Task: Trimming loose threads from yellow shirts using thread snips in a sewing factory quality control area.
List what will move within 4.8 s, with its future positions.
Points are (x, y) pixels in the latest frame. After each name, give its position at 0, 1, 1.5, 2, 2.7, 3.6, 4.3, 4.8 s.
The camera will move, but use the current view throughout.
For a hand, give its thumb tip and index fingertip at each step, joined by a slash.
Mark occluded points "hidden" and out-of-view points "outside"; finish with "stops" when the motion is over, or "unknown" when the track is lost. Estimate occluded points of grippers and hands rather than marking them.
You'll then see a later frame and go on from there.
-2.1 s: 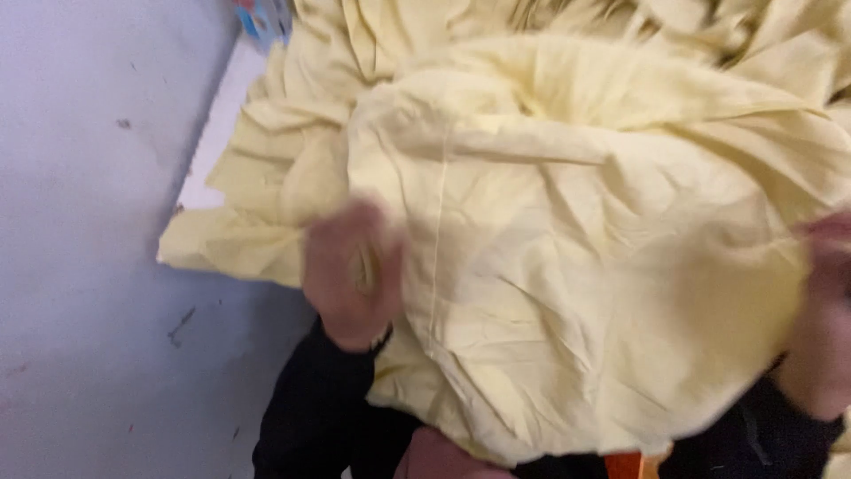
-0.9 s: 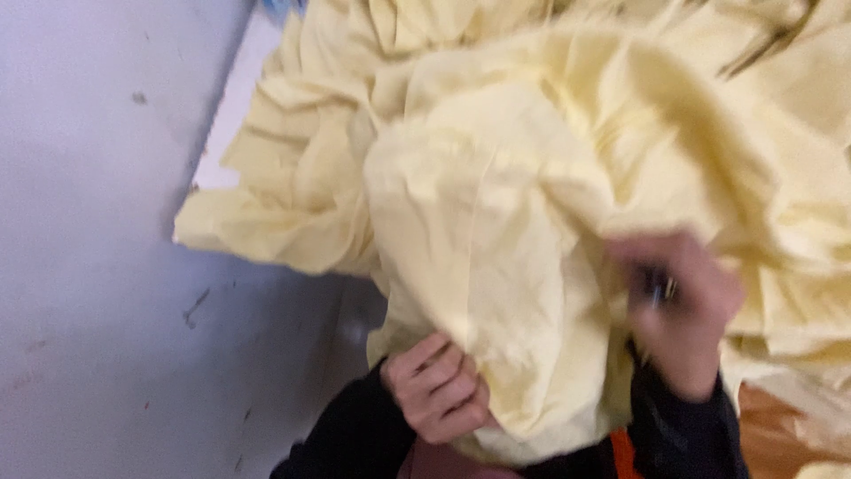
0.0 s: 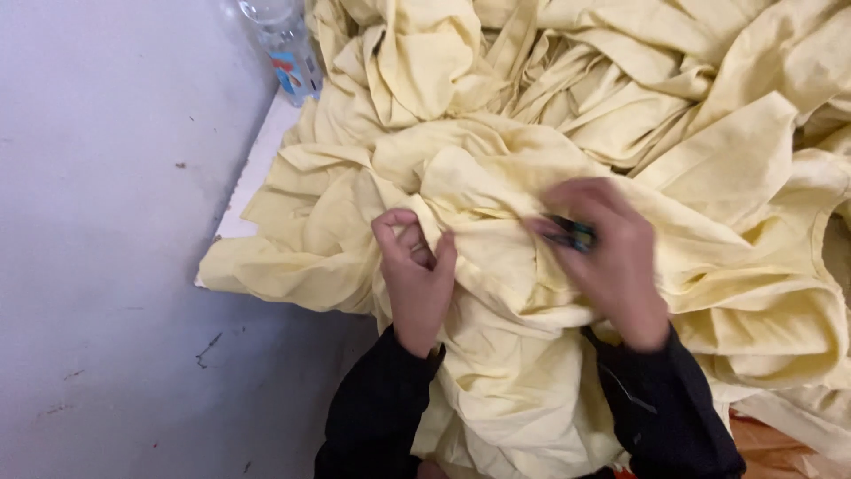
black and teal thread snips: (569, 234) (647, 256) (689, 230) (682, 285) (603, 371) (566, 369) (702, 294) (690, 270)
left hand: (453, 239)/(416, 233) (436, 317)/(433, 324) (376, 301)/(387, 306) (496, 352)/(526, 363) (484, 337)/(483, 315) (487, 337)/(493, 316) (441, 306)/(433, 324) (553, 331)/(548, 308)
right hand: (546, 229)/(568, 184) (641, 247)/(613, 216) (662, 225)/(656, 202) (671, 248)/(677, 260) (547, 343)/(542, 318) (527, 359)/(520, 353) (638, 276)/(652, 269) (635, 249)/(644, 263)

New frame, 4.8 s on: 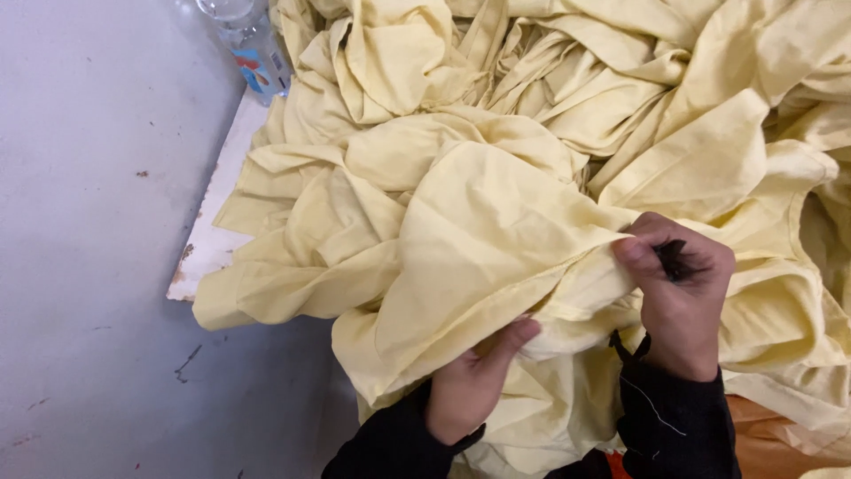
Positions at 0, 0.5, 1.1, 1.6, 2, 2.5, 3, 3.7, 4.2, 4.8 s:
pale yellow button-up shirt: (532, 266) (538, 274) (545, 276) (550, 279) (553, 281) (550, 280) (549, 278) (506, 294) (550, 298) (539, 345)
black and teal thread snips: (673, 259) (577, 371) (661, 341) (649, 364) (653, 379) (577, 328) (591, 339) (667, 308) outside (809, 280)
left hand: (537, 330)/(531, 305) (499, 339)/(500, 336) (563, 464)/(511, 397) (536, 344)/(537, 325) (521, 340)/(532, 327) (515, 343)/(521, 325) (516, 346)/(521, 330) (275, 216)/(298, 211) (245, 204)/(261, 226) (248, 360)/(260, 341)
right hand: (617, 240)/(626, 254) (558, 379)/(582, 346) (594, 342)/(644, 299) (590, 337)/(591, 318) (614, 353)/(599, 371) (551, 339)/(575, 312) (543, 359)/(574, 317) (649, 279)/(666, 256) outside (825, 350)/(836, 342)

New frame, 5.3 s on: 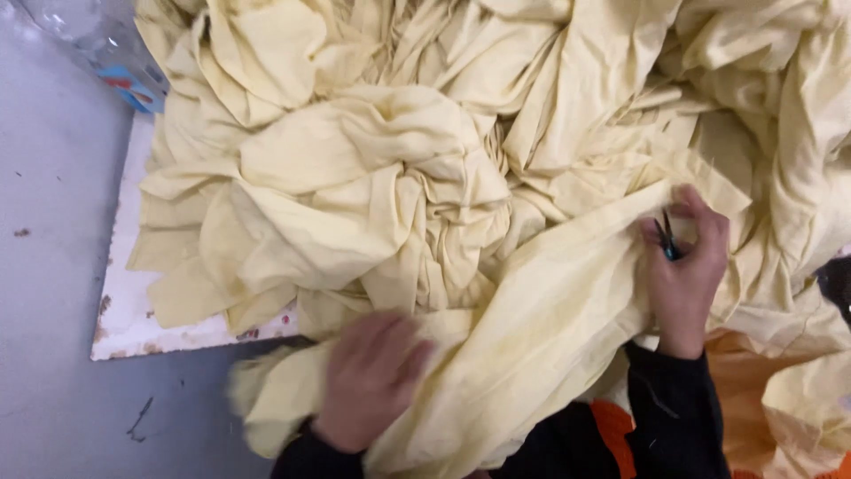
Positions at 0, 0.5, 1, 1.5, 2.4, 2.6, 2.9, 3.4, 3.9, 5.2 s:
pale yellow button-up shirt: (525, 339) (557, 324) (589, 327) (581, 348) (566, 346) (562, 363) (568, 342) (534, 346) (536, 342) (523, 350)
black and teal thread snips: (666, 238) (642, 225) (672, 322) (595, 328) (593, 331) (585, 338) (611, 347) (767, 259) (627, 309) (574, 339)
left hand: (422, 348)/(410, 329) (527, 312)/(518, 269) (560, 320)/(558, 312) (544, 336)/(544, 327) (537, 351)/(523, 384) (537, 354)/(523, 389) (559, 368)/(541, 375) (464, 350)/(442, 344) (467, 342)/(473, 364) (470, 346)/(467, 339)
right hand: (655, 227)/(693, 192) (612, 230)/(624, 214) (621, 327)/(655, 270) (572, 330)/(588, 310) (568, 339)/(599, 316) (561, 347)/(586, 326) (573, 359)/(575, 321) (720, 231)/(709, 245) (588, 308)/(614, 271) (571, 307)/(552, 297)

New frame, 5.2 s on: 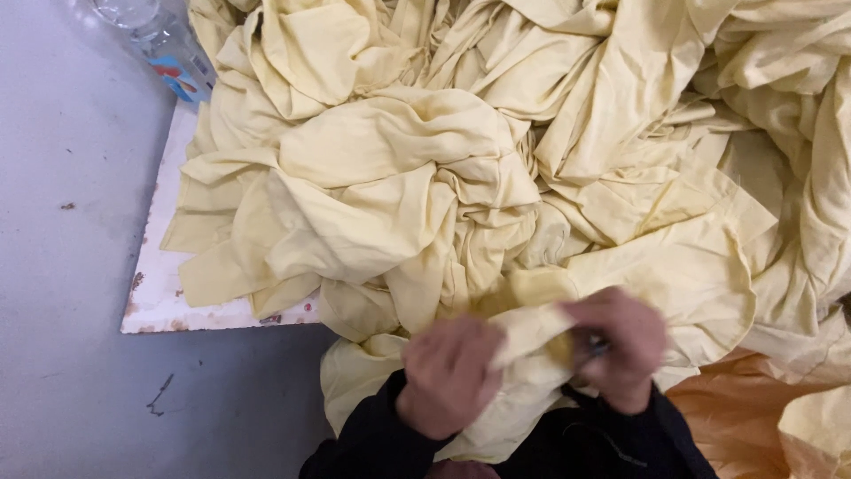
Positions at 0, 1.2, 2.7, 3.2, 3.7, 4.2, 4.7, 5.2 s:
pale yellow button-up shirt: (545, 353) (537, 320) (543, 323) (536, 332) (545, 336) (543, 350) (531, 335) (525, 329)
black and teal thread snips: (596, 346) (523, 352) (607, 274) (608, 260) (662, 277) (546, 319) (570, 329) (651, 251)
left hand: (496, 344)/(491, 338) (445, 362)/(458, 377) (426, 297)/(433, 294) (451, 309)/(428, 320) (464, 321)/(449, 325) (463, 332)/(452, 356) (461, 336)/(449, 361) (428, 299)/(404, 332)
right hand: (595, 314)/(575, 303) (522, 358)/(525, 346) (565, 265)/(560, 281) (556, 253)/(556, 257) (610, 252)/(610, 250) (530, 331)/(525, 294) (544, 350)/(546, 311) (612, 241)/(604, 259)

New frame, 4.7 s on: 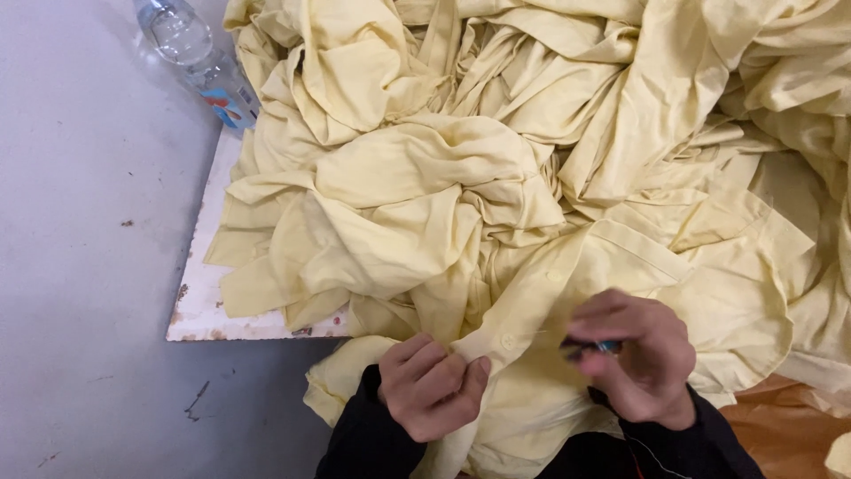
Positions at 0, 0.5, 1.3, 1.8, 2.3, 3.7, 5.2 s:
pale yellow button-up shirt: (552, 353) (546, 347) (558, 362) (603, 349) (606, 365) (577, 359) (568, 343)
black and teal thread snips: (590, 347) (672, 273) (777, 310) (825, 301) (638, 313) (621, 317) (715, 274)
left hand: (483, 351)/(471, 375) (451, 314)/(428, 346) (521, 316)/(517, 286) (543, 300)/(544, 301) (538, 324)/(511, 334) (508, 334)/(485, 393) (490, 335)/(488, 331)
right hand: (564, 367)/(566, 329) (633, 262)/(626, 279) (711, 260)/(717, 264) (758, 246)/(756, 254) (613, 320)/(637, 283) (589, 341)/(611, 287) (662, 250)/(657, 225)

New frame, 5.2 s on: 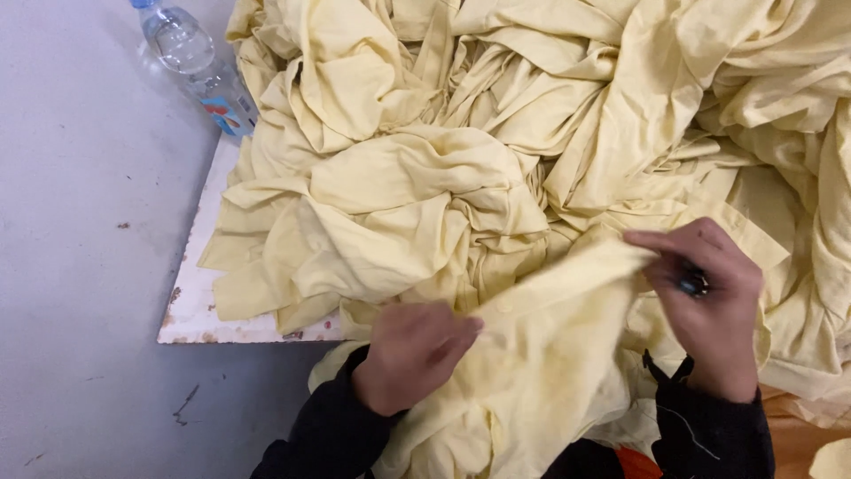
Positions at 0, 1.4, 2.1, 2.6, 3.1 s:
pale yellow button-up shirt: (552, 346) (561, 369) (552, 352) (552, 382) (552, 383)
black and teal thread snips: (693, 281) (561, 326) (581, 339) (548, 353) (549, 352)
left hand: (476, 337)/(474, 333) (479, 358)/(461, 401) (480, 361)/(457, 403) (481, 365)/(467, 387) (476, 359)/(472, 377)
right hand: (643, 258)/(638, 233) (550, 344)/(552, 318) (564, 360)/(566, 325) (548, 369)/(542, 336) (545, 369)/(539, 339)

